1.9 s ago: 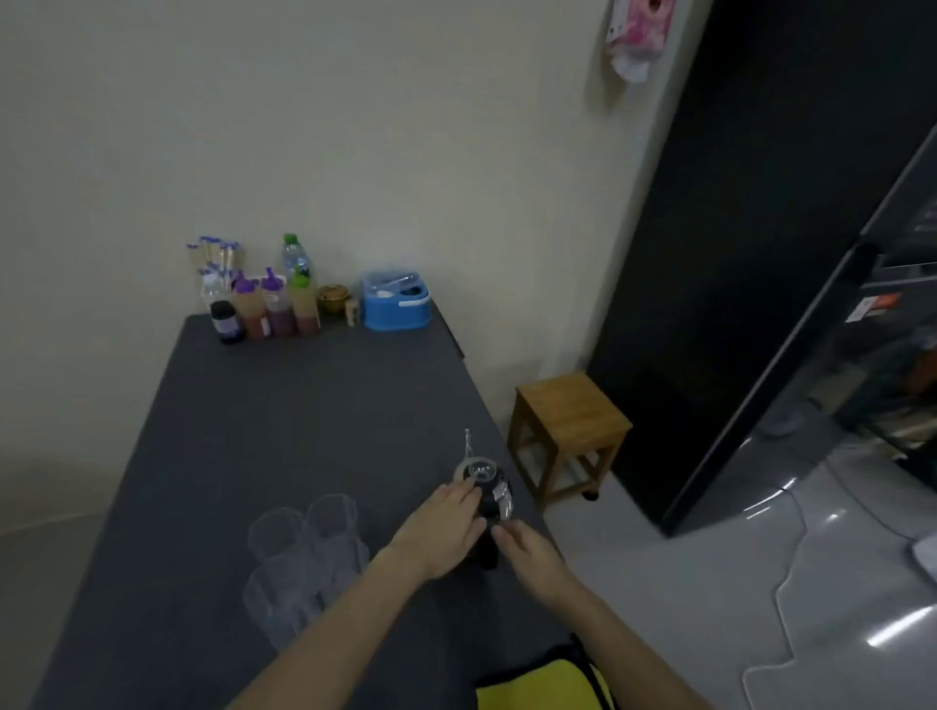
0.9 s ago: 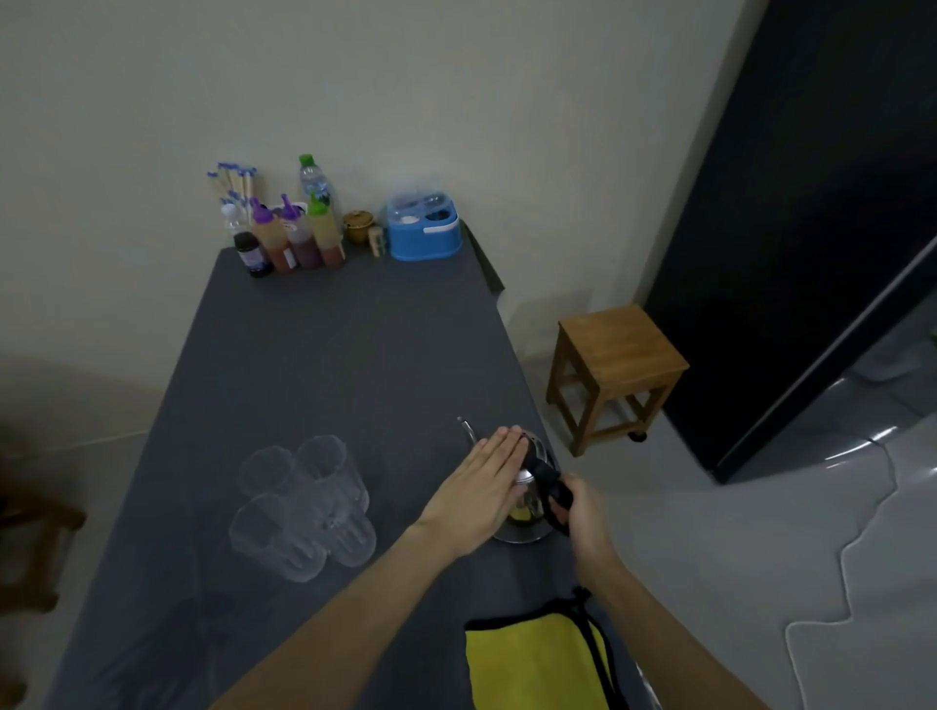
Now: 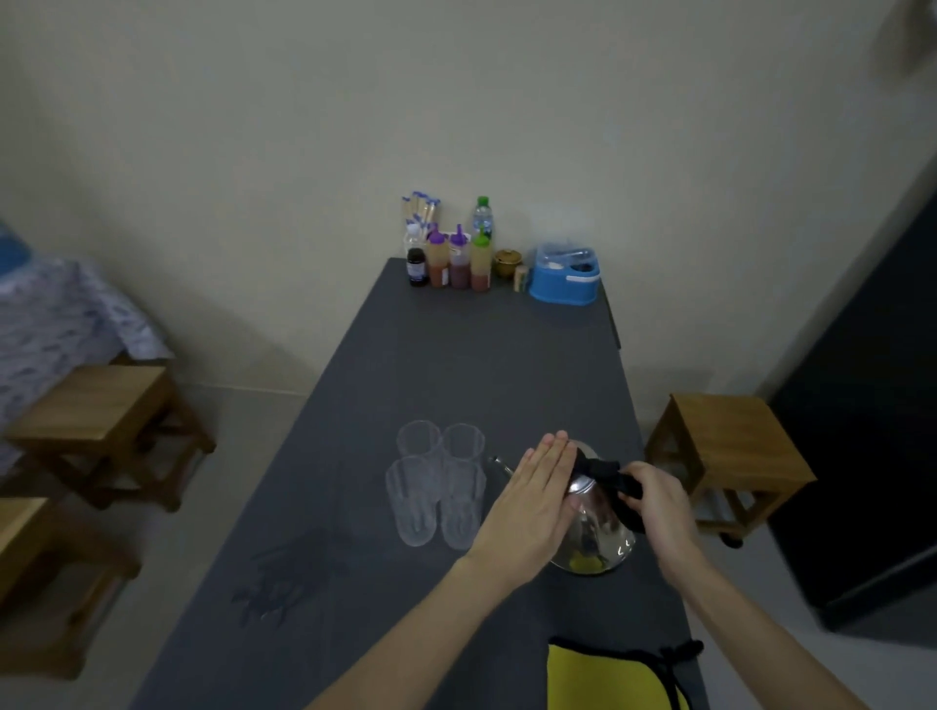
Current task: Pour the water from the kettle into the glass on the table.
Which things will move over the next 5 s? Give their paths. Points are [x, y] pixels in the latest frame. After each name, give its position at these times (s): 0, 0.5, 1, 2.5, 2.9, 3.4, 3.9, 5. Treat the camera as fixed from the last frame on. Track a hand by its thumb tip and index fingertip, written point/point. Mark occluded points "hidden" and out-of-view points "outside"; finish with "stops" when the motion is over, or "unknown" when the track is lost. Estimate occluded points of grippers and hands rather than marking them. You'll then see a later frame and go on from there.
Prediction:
steel kettle with black handle: [589, 515] [577, 517] [579, 513] [589, 502] [589, 503] [589, 502] [584, 501] [546, 487]
left hand: [577, 490]/[569, 440] [554, 489]/[544, 438] [552, 486]/[543, 435] [549, 479]/[534, 427] [548, 483]/[530, 431] [547, 481]/[531, 430] [543, 477]/[527, 427] [509, 456]/[498, 409]
right hand: [629, 471]/[613, 484] [610, 460]/[592, 481] [611, 453]/[590, 472] [607, 432]/[602, 463] [606, 432]/[606, 465] [604, 431]/[604, 465] [600, 428]/[597, 463] [575, 411]/[555, 435]

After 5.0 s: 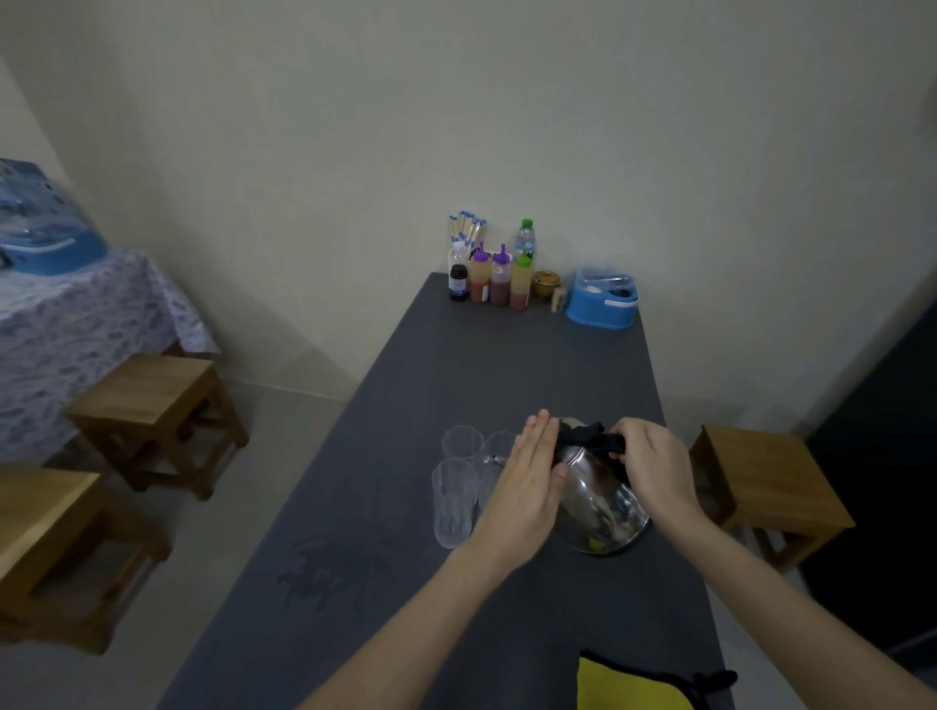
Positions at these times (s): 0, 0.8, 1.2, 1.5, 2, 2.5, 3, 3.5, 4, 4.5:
steel kettle with black handle: [596, 493] [584, 480] [589, 478] [592, 473] [590, 468] [588, 469] [590, 473] [597, 483] [620, 467] [617, 445]
left hand: [563, 460]/[553, 415] [541, 455]/[528, 411] [543, 455]/[528, 410] [546, 452]/[529, 408] [542, 447]/[528, 404] [542, 451]/[524, 406] [544, 455]/[526, 409] [568, 448]/[550, 406] [598, 428]/[583, 390] [580, 424]/[561, 387]
right hand: [627, 424]/[605, 445] [600, 407]/[597, 439] [599, 406]/[601, 439] [600, 400]/[605, 432] [598, 395]/[602, 426] [592, 396]/[599, 428] [595, 400]/[604, 433] [623, 415]/[612, 441] [657, 404]/[636, 419] [628, 378]/[628, 408]

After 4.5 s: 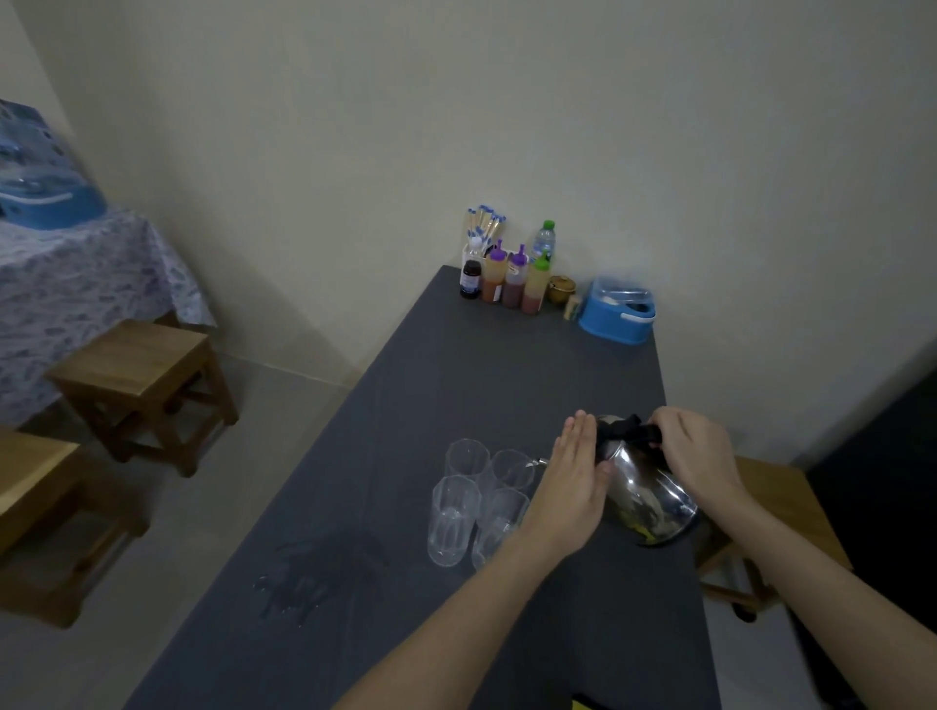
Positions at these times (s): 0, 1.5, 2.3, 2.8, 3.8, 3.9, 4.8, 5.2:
steel kettle with black handle: [641, 485] [639, 473] [637, 468] [640, 469] [592, 445] [586, 444] [584, 439] [576, 430]
left hand: [604, 458]/[585, 414] [595, 458]/[573, 410] [590, 456]/[569, 407] [594, 456]/[572, 406] [553, 422]/[534, 379] [545, 427]/[524, 383] [539, 434]/[513, 389] [532, 431]/[502, 386]
right hand: [660, 413]/[655, 444] [642, 395]/[645, 432] [636, 390]/[642, 427] [639, 388]/[644, 426] [606, 369]/[603, 402] [592, 366]/[592, 400] [572, 365]/[581, 396] [556, 358]/[564, 387]

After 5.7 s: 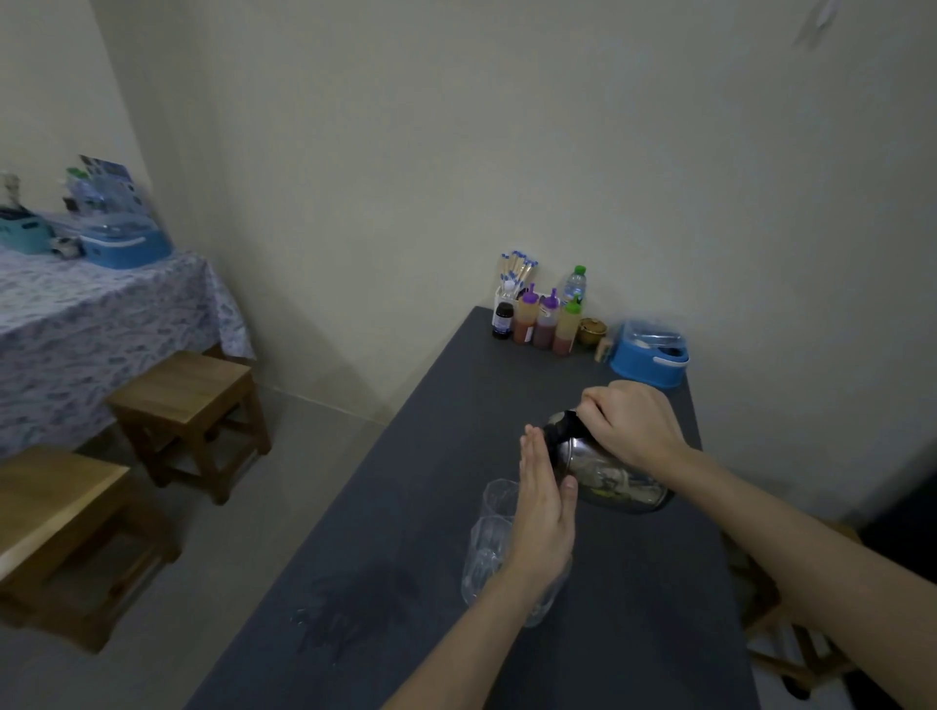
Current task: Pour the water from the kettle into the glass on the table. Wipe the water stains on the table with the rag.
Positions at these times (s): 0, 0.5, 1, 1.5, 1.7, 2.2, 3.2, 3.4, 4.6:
steel kettle with black handle: [609, 466] [604, 459] [606, 461] [608, 471] [617, 482] [650, 567] [679, 637] stops
yellow rag with black trim: outside outside outside outside outside outside outside outside [302, 695]
left hand: [569, 474]/[536, 430] [564, 470]/[527, 426] [566, 473]/[530, 430] [570, 474]/[540, 428] [582, 469]/[560, 422] [678, 520]/[669, 480] [727, 669]/[733, 613] outside [231, 675]/[243, 635]
right hand: [584, 399]/[592, 424] [573, 395]/[584, 418] [577, 396]/[590, 423] [596, 403]/[604, 432] [626, 411]/[625, 441] [715, 534]/[700, 546] outside outside outside/[262, 681]

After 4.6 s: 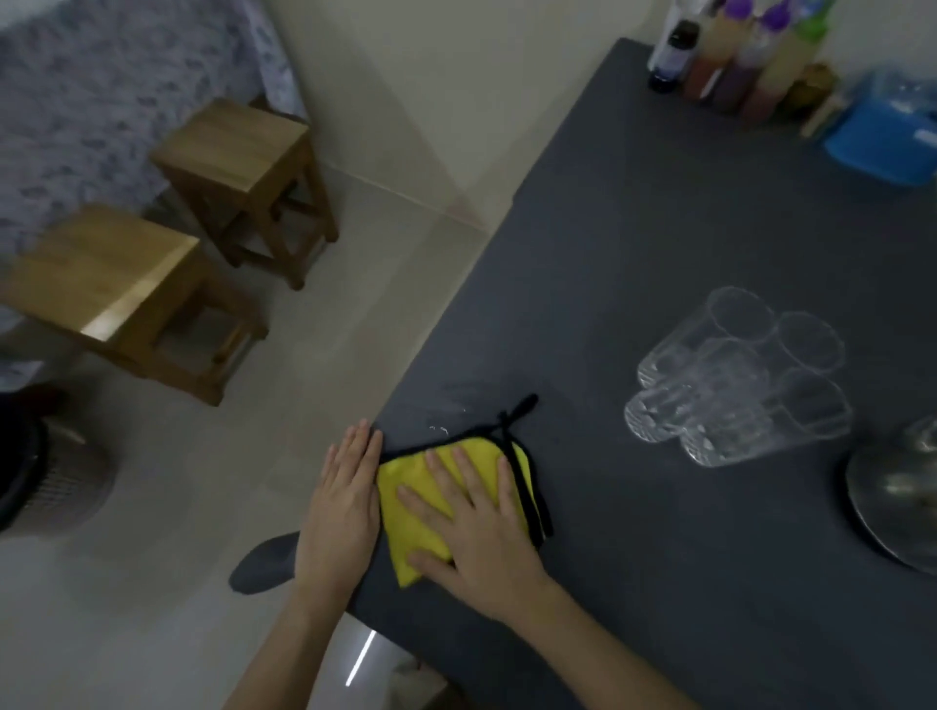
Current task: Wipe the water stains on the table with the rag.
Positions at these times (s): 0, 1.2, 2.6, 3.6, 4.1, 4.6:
yellow rag with black trim: [457, 507] [537, 482] [448, 367] [572, 377] [551, 306] [516, 426]
left hand: [371, 473]/[374, 433] [383, 473]/[377, 430] [417, 468]/[412, 421] stops
right hand: [411, 551]/[407, 484] [520, 508]/[506, 471] [427, 384]/[411, 362] [552, 381]/[558, 349] [532, 297]/[540, 276] [502, 450]/[484, 412]

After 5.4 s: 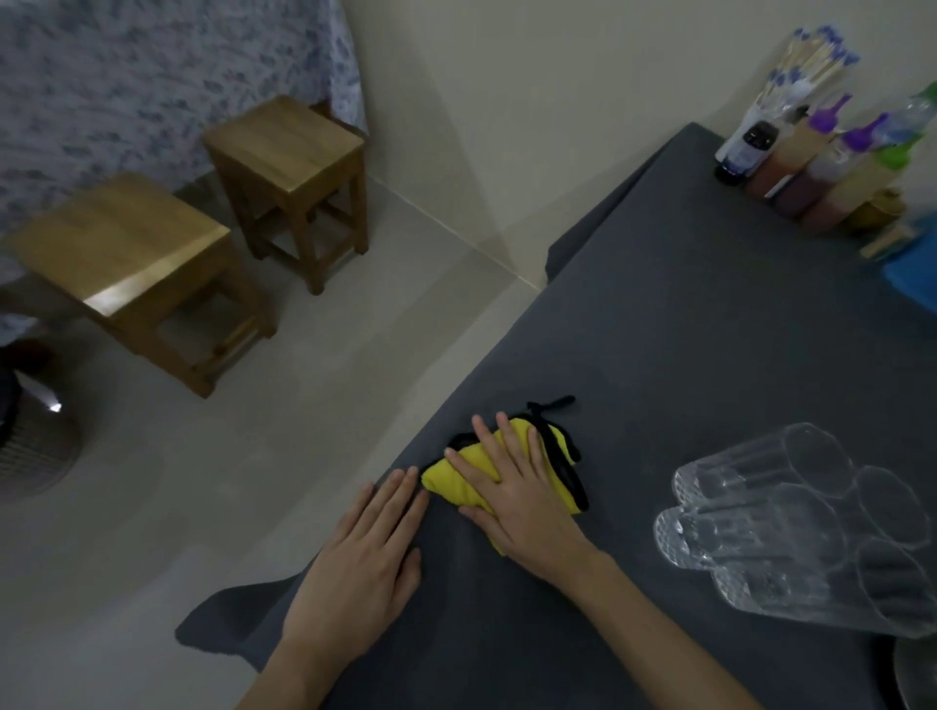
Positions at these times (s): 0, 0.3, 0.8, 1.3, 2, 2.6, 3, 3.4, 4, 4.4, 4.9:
yellow rag with black trim: [507, 471] [537, 406] [545, 446] [585, 639] [578, 455] [515, 400] [532, 542] [587, 559] [600, 390] [515, 396] [553, 599]
right hand: [459, 499]/[448, 446] [499, 408]/[496, 386] [505, 438]/[513, 427] [537, 650]/[536, 607] [532, 441]/[542, 421] [469, 396]/[479, 386] [486, 565]/[488, 548] [527, 564]/[539, 531] [553, 379]/[573, 366] [468, 387]/[487, 392] [499, 641]/[516, 621]

